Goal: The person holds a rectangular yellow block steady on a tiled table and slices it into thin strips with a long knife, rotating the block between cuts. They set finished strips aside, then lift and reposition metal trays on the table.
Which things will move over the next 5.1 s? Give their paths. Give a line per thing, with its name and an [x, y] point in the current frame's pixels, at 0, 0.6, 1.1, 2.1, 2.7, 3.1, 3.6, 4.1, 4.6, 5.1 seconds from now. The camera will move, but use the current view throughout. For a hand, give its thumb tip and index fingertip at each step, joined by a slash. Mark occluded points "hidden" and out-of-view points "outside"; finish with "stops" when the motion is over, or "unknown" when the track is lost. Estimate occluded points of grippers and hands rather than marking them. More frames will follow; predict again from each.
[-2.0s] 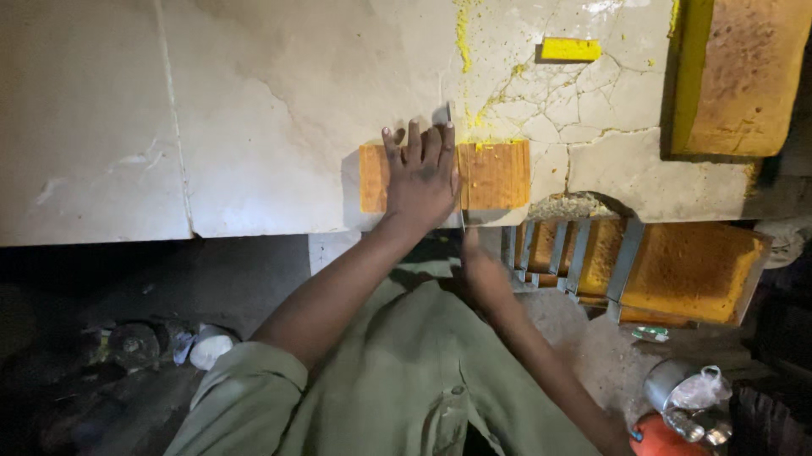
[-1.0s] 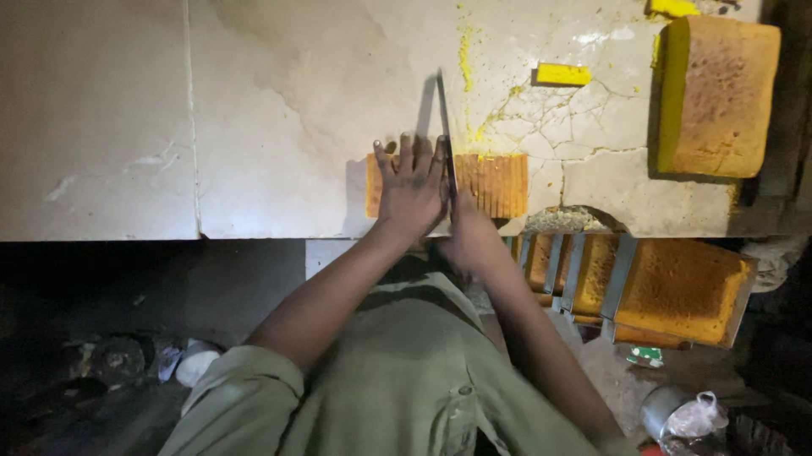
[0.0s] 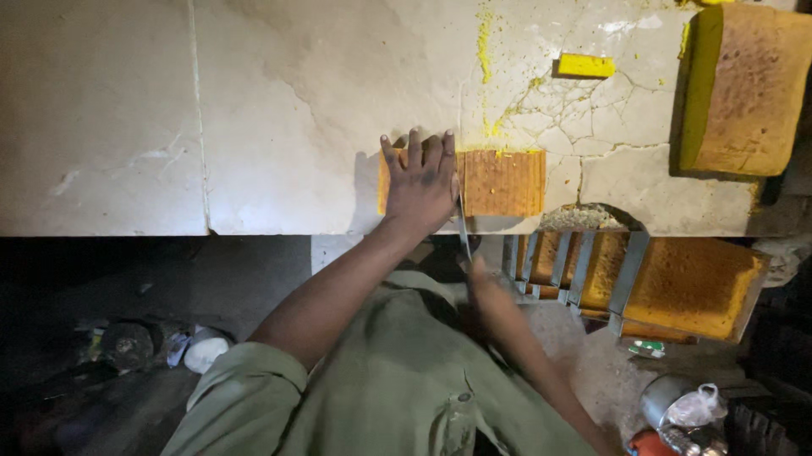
long knife: [462, 222] [466, 242] [446, 152] [448, 233] [589, 268] [470, 294] [458, 275] [455, 282] [546, 305] [439, 128]
brown-topped yellow cake block: [462, 182] [462, 183] [461, 180] [460, 178] [454, 186] [408, 171] [310, 149] [376, 162] [448, 178] [465, 175]
left hand: [452, 180]/[444, 136] [447, 179]/[442, 134] [441, 177]/[434, 133] [432, 170]/[426, 128] [384, 173]/[376, 133] [350, 174]/[331, 125] [282, 187]/[258, 129] [337, 184]/[320, 131] [380, 180]/[368, 126] [420, 171]/[418, 126]
right hand: [468, 300]/[479, 263] [471, 321]/[483, 278] [440, 246]/[458, 198] [452, 311]/[464, 265] [521, 318]/[527, 317] [455, 333]/[460, 320] [455, 284]/[458, 278] [455, 294]/[455, 292] [482, 334]/[491, 334] [431, 223]/[442, 211]

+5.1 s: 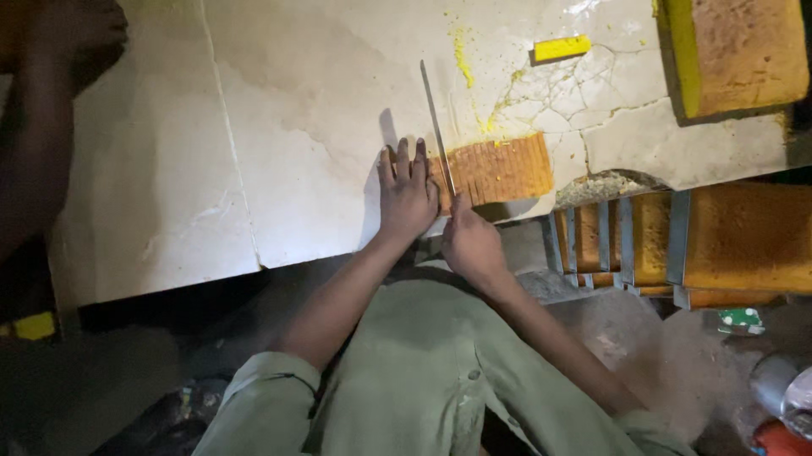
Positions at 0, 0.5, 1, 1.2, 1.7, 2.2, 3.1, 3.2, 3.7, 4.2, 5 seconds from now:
long knife: [439, 139] [438, 164] [440, 178] [425, 133] [444, 203] [461, 245] [438, 213] [429, 172] [454, 240] [429, 205] [436, 237]
brown-topped yellow cake block: [472, 175] [473, 174] [472, 175] [469, 173] [465, 176] [464, 175] [460, 178] stops
left hand: [432, 181]/[420, 142] [435, 187]/[424, 144] [433, 187]/[422, 145] [429, 188]/[418, 145] [430, 190]/[420, 149] [429, 190]/[416, 150] [421, 192]/[407, 151] [417, 190]/[404, 149] [419, 192]/[404, 153] [414, 191]/[401, 151] [408, 194]/[398, 155]
right hand: [451, 225]/[459, 212] [458, 249]/[461, 229] [458, 266]/[466, 230] [446, 215]/[453, 184] [466, 280]/[468, 245] [477, 323]/[485, 285] [453, 287]/[462, 241] [447, 262]/[458, 218] [474, 306]/[473, 280] [446, 288]/[454, 241] [436, 328]/[461, 275]

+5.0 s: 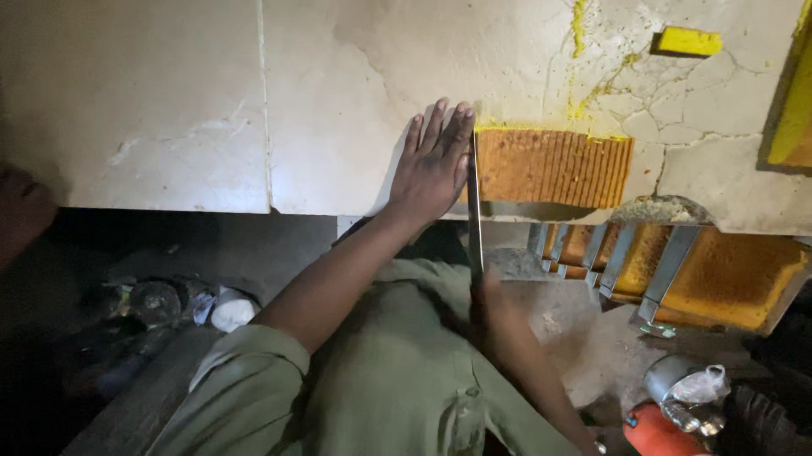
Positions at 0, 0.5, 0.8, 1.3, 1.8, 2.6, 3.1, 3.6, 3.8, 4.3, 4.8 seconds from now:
long knife: [476, 215] [499, 108] [666, 89] outside outside [749, 122] [772, 240] outside [744, 85] [598, 167] [584, 140]
brown-topped yellow cake block: [539, 167] [538, 164] [546, 169] outside outside hidden hidden hidden hidden hidden hidden
brown-topped yellow cake block: [794, 101] [794, 101] [794, 101] [794, 101] [794, 101] [794, 101] [794, 101] [778, 112] [645, 124] [529, 152] [516, 164]
yellow cake strip: [689, 42] [689, 42] [689, 42] [689, 42] [689, 42] [689, 42] outside hidden hidden hidden hidden
left hand: [462, 160]/[467, 111] [437, 149]/[432, 101] [455, 212]/[443, 162] [271, 40]/outside outside [629, 229]/[663, 199] [773, 70]/[768, 76] outside [616, 84]/[615, 28] [579, 190]/[605, 111] [587, 177]/[597, 126]
right hand: [454, 312]/[492, 263] [487, 234]/[513, 192] [629, 190]/[647, 174] [455, 66]/[460, 43] [313, 13]/outside [709, 203]/[700, 206] [712, 269]/[710, 273] [754, 187]/[770, 185] [688, 180]/[697, 168] [592, 237]/[600, 232] [572, 222]/[593, 191]

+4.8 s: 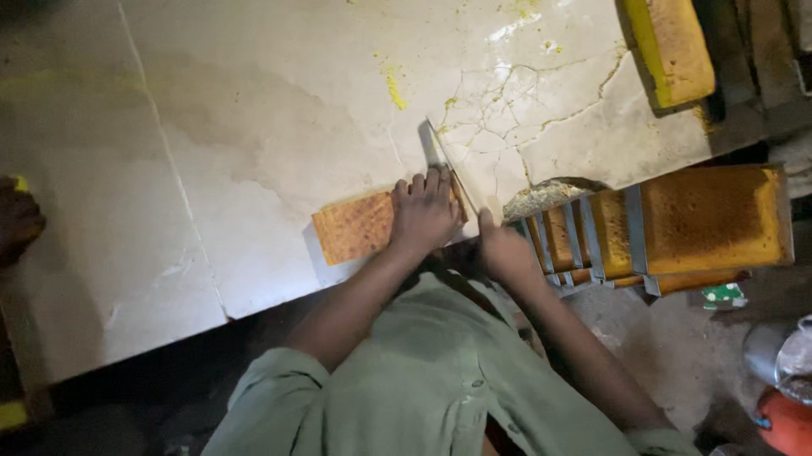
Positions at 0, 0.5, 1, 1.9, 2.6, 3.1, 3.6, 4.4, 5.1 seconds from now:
long knife: [457, 175] [468, 232] [508, 237] [463, 220] [456, 214] [475, 250] [427, 179] [459, 246] [459, 251]
thin cake end slice: [459, 196] [459, 196] [448, 97] hidden hidden hidden hidden hidden hidden
left hand: [457, 204]/[441, 164] [455, 212]/[440, 171] [449, 190]/[445, 161] [451, 207]/[434, 175] [446, 206]/[428, 175] [440, 209]/[423, 178] [434, 207]/[414, 172] [429, 214]/[411, 178] [427, 213]/[408, 177]
right hand: [484, 243]/[488, 211] [491, 304]/[496, 281] [515, 300]/[520, 291] [494, 297]/[494, 258] [489, 295]/[489, 252] [500, 333]/[503, 296] [454, 261]/[457, 221] [483, 303]/[482, 283] [484, 341]/[485, 278]

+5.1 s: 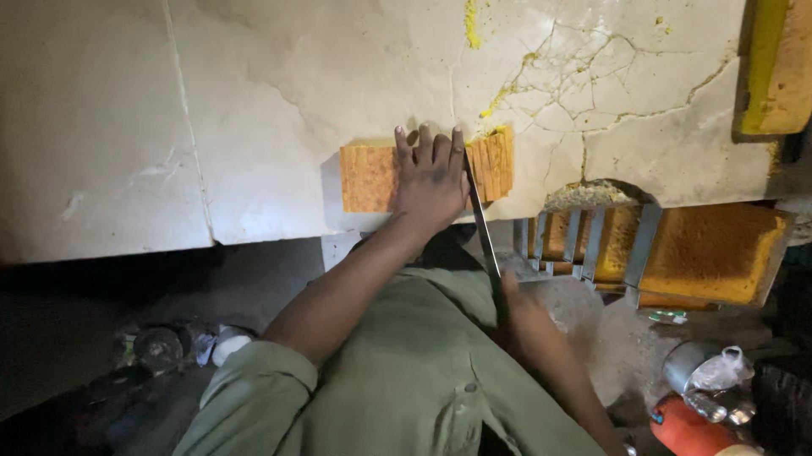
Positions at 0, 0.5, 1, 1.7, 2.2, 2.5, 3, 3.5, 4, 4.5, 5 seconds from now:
long knife: [482, 225] [455, 123] [457, 142] [451, 128] [452, 196] [436, 110] [443, 143] [452, 214] [443, 208] [419, 106] [429, 153]
left hand: [464, 177]/[455, 129] [459, 169]/[446, 122] [452, 170]/[440, 125] [447, 169]/[434, 122] [443, 173]/[431, 130] [436, 168]/[424, 121] [436, 170]/[424, 124] [431, 172]/[417, 128] [425, 171]/[416, 125] [418, 168]/[409, 120] [418, 168]/[406, 122]
right hand: [483, 322]/[502, 261] [455, 233]/[480, 185] [457, 243]/[479, 204] [453, 235]/[472, 195] [458, 284]/[474, 239] [444, 225]/[457, 185] [447, 245]/[465, 200] [472, 265]/[468, 288] [446, 295]/[460, 243] [430, 219]/[442, 183] [434, 252]/[453, 216]

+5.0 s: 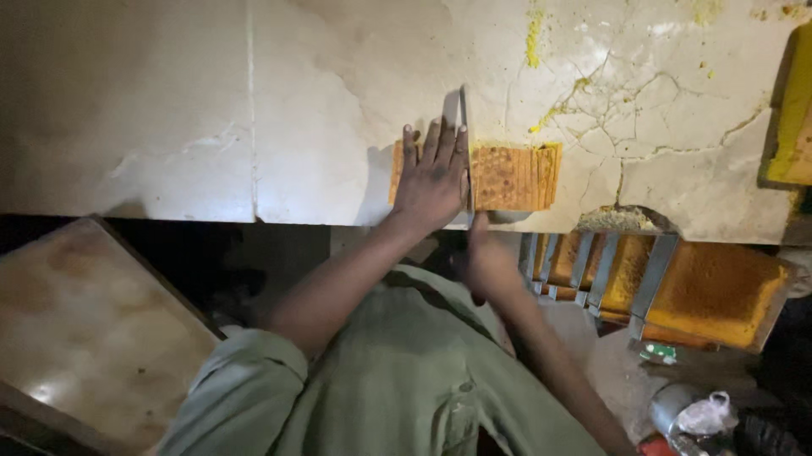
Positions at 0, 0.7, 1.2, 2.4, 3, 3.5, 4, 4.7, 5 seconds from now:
long knife: [467, 162] [462, 152] [466, 225] [446, 133] [441, 113] [441, 166] [448, 230] [445, 231] [429, 118]
left hand: [464, 174]/[459, 128] [460, 174]/[454, 126] [450, 170]/[448, 125] [442, 171]/[440, 125] [434, 174]/[431, 123] [434, 175]/[429, 123] [431, 175]/[426, 129] [426, 171]/[419, 126] [418, 168]/[420, 122]
right hand: [459, 260]/[482, 226] [455, 251]/[477, 213] [460, 323]/[476, 276] [429, 243]/[456, 209] [432, 219]/[450, 175] [438, 264]/[458, 223] [441, 320]/[456, 280] [438, 307]/[443, 273] [424, 218]/[435, 189]

